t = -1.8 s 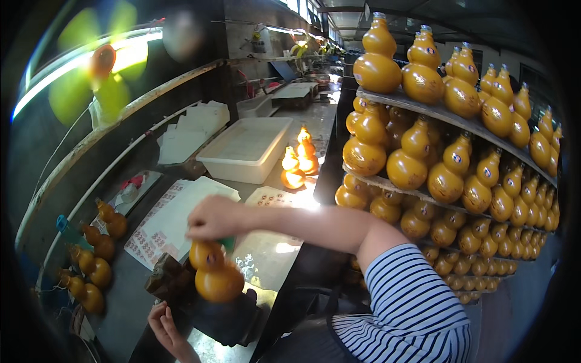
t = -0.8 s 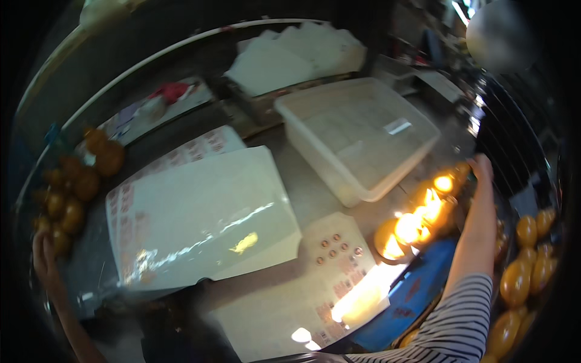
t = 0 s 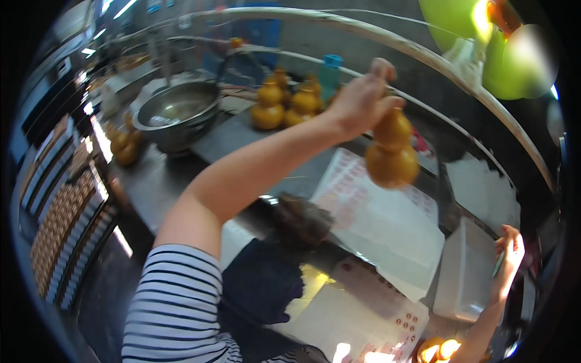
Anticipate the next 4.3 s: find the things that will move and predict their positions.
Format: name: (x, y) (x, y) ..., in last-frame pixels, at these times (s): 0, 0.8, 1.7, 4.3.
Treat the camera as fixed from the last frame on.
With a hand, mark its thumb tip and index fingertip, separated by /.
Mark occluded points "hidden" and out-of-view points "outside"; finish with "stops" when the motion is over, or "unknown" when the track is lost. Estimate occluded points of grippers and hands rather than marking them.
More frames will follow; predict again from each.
yellow gourd-shaped bottle: (392, 152) (192, 105) (186, 121) (208, 218)
green scraper card: (498, 264) (288, 277) hidden hidden
left hand: (390, 102)/(382, 86) (137, 79)/(141, 80) (155, 114)/(146, 116) (224, 164)/(228, 171)
right hand: (505, 236)/(502, 229) (274, 227)/(278, 206) (387, 280)/(385, 279) (369, 342)/(372, 331)

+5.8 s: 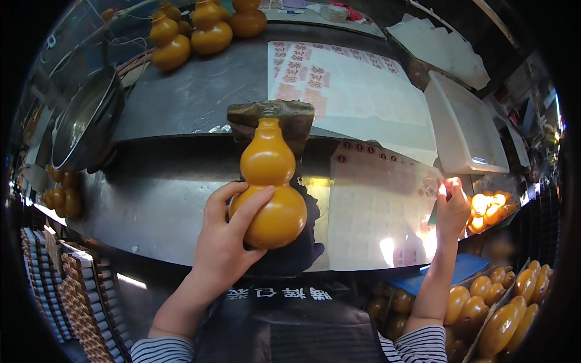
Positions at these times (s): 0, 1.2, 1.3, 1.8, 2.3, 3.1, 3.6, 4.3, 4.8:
green scraper card: (433, 216) hidden hidden hidden hidden (343, 195) (287, 221) (306, 230) (329, 232)
clear barcode decal: (430, 188) (273, 231) (277, 231) (274, 233) (274, 234) (267, 230) (261, 231) (275, 234) (269, 231)
left hand: (262, 244)/(271, 192) (272, 236)/(271, 209) (272, 237)/(273, 206) (272, 239)/(275, 204) (268, 237)/(270, 204) (288, 239)/(253, 164) (252, 234)/(256, 185) (268, 225)/(254, 188) (257, 221)/(255, 184)
right hand: (440, 181)/(445, 186) (293, 231)/(294, 206) (284, 240)/(288, 207) (283, 242)/(287, 203) (279, 243)/(283, 204) (337, 194)/(345, 163) (290, 248)/(277, 237) (307, 223)/(325, 202) (308, 241)/(315, 228)

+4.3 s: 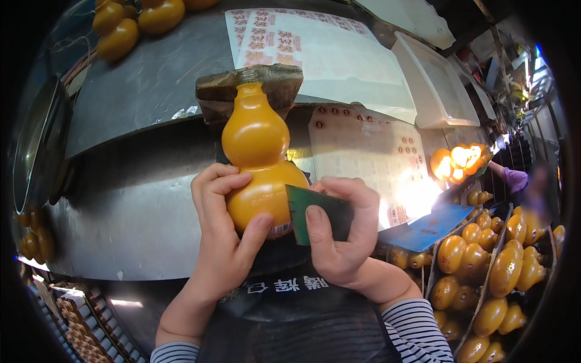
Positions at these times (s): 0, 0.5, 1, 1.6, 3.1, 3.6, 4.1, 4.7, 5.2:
green scraper card: (316, 214) (337, 209) (280, 161) (333, 189) (325, 48) (320, 33) (390, 82) (364, 245) hidden
clear decal with Chinese characters: hidden hidden hidden hidden (291, 44) (298, 21) (359, 46) (281, 196) (275, 201)
left hand: (268, 217)/(242, 177) (258, 216)/(242, 172) (284, 227)/(245, 173) (278, 222)/(235, 170) (175, 198)/(173, 178) (181, 198)/(190, 188) (264, 231)/(295, 193) (274, 239)/(236, 172) (266, 228)/(261, 203)
right hand: (314, 205)/(332, 178) (314, 223)/(323, 208) (270, 173)/(275, 144) (322, 193)/(343, 184) (296, 37)/(305, 14) (302, 17)/(308, 17) (374, 45)/(388, 49) (328, 184)/(332, 186) (308, 200)/(311, 183)

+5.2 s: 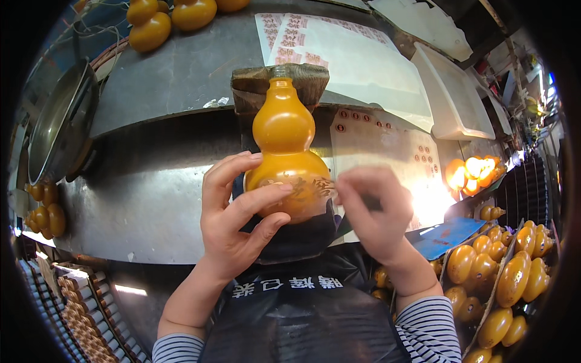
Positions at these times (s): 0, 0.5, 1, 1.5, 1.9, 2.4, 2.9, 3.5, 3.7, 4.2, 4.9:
yellow gourd-shaped bottle: (286, 154) (284, 153) (284, 152) (285, 149) (285, 148) (284, 153) (279, 148) (311, 156) (286, 148) (285, 154) (281, 152)
green scraper card: hidden hidden hidden hidden hidden (319, 203) (327, 208) (342, 208) (348, 208) (350, 220) (350, 179)
clear decal with Chinese characters: (298, 188) (293, 188) (289, 187) (292, 188) (293, 190) (290, 188) (288, 180) (291, 183) (292, 184) (293, 194) (290, 188)
left hand: (287, 214)/(285, 188) (288, 215)/(290, 178) (288, 213)/(292, 177) (287, 216)/(288, 172) (290, 221)/(285, 171) (284, 213)/(283, 159) (281, 199)/(280, 156) (306, 177)/(286, 117) (272, 173)/(257, 118) (280, 179)/(255, 119) (288, 187)/(242, 124)
right hand: (329, 190)/(333, 173) (314, 214)/(318, 179) (306, 212)/(309, 174) (308, 218)/(311, 168) (318, 203)/(317, 161) (327, 226)/(322, 213) (338, 222)/(337, 219) (353, 161)/(360, 170) (318, 166)/(334, 175) (313, 175)/(334, 182) (356, 165)/(358, 149)

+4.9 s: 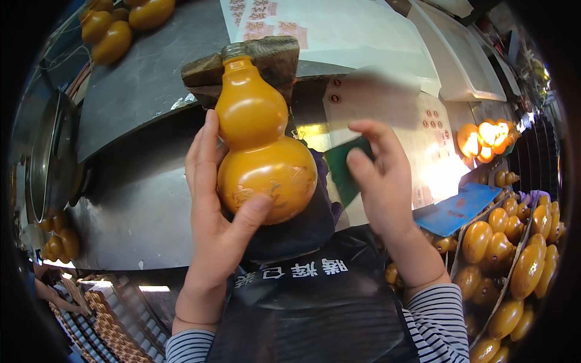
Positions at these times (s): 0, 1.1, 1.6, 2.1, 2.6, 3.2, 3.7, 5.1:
yellow gourd-shaped bottle: (260, 145) (248, 148) (255, 146) (263, 144) (261, 146) (263, 147) (253, 150) (257, 154)
green scraper card: (346, 167) (277, 198) (297, 150) (319, 216) (324, 132) (294, 245) (343, 231) (449, 123)
clear decal with Chinese characters: (271, 190) (259, 193) (264, 196) (273, 190) (270, 194) (292, 193) (258, 196) (266, 205)
left hand: (265, 192)/(210, 121) (279, 223)/(216, 121) (284, 215)/(220, 126) (282, 216)/(231, 145) (277, 222)/(229, 151) (269, 217)/(255, 153) (257, 220)/(220, 153) (235, 150)/(216, 105)
right hand: (352, 151)/(353, 129) (272, 208)/(256, 188) (285, 157)/(291, 122) (330, 241)/(330, 244) (319, 129)/(324, 116) (285, 228)/(282, 214) (351, 223)/(345, 215) (446, 95)/(448, 98)

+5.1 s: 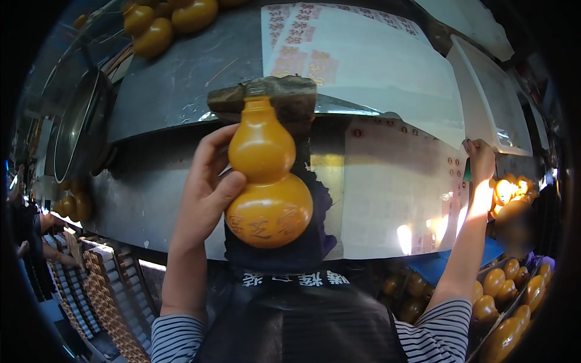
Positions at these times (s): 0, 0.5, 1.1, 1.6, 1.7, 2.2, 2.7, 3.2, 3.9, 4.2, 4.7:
green scraper card: (468, 171) (376, 221) (331, 212) (323, 207) (323, 208) (329, 203) (374, 92) (275, 112) (277, 131) (278, 105) (301, 138)
clear decal with Chinese characters: (264, 225) (274, 224) (265, 224) (269, 226) (268, 226) (270, 227) (275, 226) (270, 228) (273, 227) (273, 228) (273, 199)
round blue logo sticker: hidden (341, 140) (274, 155) (276, 155) (277, 156) (276, 154) (280, 152) (277, 157) (276, 153) (276, 151) (265, 132)
left hand: (246, 175)/(238, 127) (262, 166)/(256, 126) (262, 152)/(254, 118) (265, 150)/(256, 123) (266, 150)/(257, 124) (265, 147)/(257, 126) (281, 163)/(257, 120) (284, 168)/(255, 125) (283, 165)/(254, 118) (274, 157)/(255, 119) (228, 106)/(244, 91)
right hand: (470, 141)/(472, 145) (342, 148)/(353, 154) (291, 144)/(308, 141) (277, 150)/(300, 151) (277, 153)/(300, 152) (279, 147)/(303, 149) (381, 55)/(377, 60) (267, 120)/(254, 91) (277, 141)/(271, 114) (280, 119)/(275, 102) (297, 131)/(309, 110)

